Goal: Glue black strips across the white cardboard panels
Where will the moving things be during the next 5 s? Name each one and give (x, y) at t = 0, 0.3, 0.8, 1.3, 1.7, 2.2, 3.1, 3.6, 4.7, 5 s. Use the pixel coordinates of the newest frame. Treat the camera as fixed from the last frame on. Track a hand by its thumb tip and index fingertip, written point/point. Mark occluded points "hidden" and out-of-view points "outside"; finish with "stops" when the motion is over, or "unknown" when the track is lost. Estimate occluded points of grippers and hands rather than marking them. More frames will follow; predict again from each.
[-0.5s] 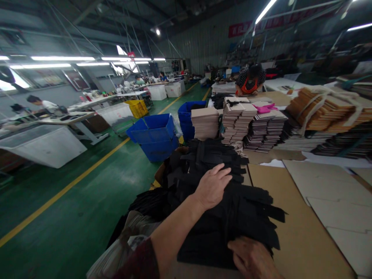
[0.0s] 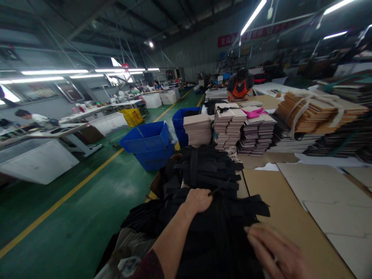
small bunch of black strips: (212, 193) (213, 195) (214, 199) (214, 200) (214, 200) (214, 199) (214, 201) (214, 202) (216, 205) (216, 205)
large tied bundle of black strips: (215, 229) (217, 225) (209, 207) (205, 214) (206, 217) (207, 215) (207, 219) (207, 217) stops
left hand: (212, 194)/(209, 199) (211, 197)/(209, 202) (210, 202)/(212, 202) (212, 201)/(212, 204) (212, 201)/(212, 204) (212, 201)/(211, 205) (212, 202)/(212, 205) (212, 203)/(213, 202) (214, 210)/(213, 208) (214, 209)/(213, 208)

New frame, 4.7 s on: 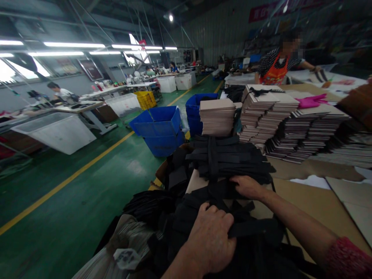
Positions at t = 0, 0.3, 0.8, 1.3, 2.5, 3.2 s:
small bunch of black strips: (238, 230) (239, 230) (238, 230) (238, 229) (237, 226) (236, 222)
handful of loose black strips: (227, 189) (224, 189) (224, 191) hidden (247, 184) (257, 112)
left hand: (235, 237)/(232, 232) (234, 236)/(233, 232) (234, 235)/(234, 232) (235, 236)/(232, 232) (234, 232)/(233, 229) (232, 227)/(232, 226)
right hand: (238, 188)/(229, 182) (240, 199)/(227, 182) (237, 199)/(227, 189) unknown

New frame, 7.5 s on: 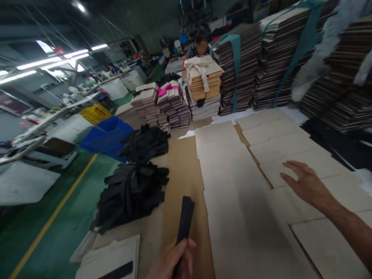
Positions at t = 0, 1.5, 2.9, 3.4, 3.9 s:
stack of white cardboard panels with strips: (110, 265) (110, 265) outside outside (146, 277)
right hand: (284, 173)/(282, 166) outside outside/(139, 270) outside (181, 274)/(197, 249)

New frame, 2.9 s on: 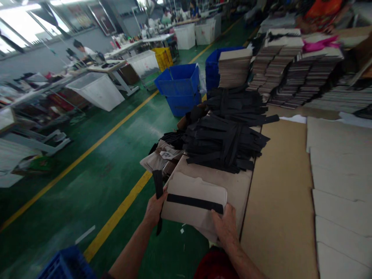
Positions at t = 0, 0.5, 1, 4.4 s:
small bunch of black strips: (159, 198) (172, 199) (186, 200) outside
stack of white cardboard panels with strips: (195, 203) (201, 207) (238, 215) outside
right hand: (216, 208)/(221, 205) (220, 213)/(219, 212) (281, 238)/(289, 228) outside

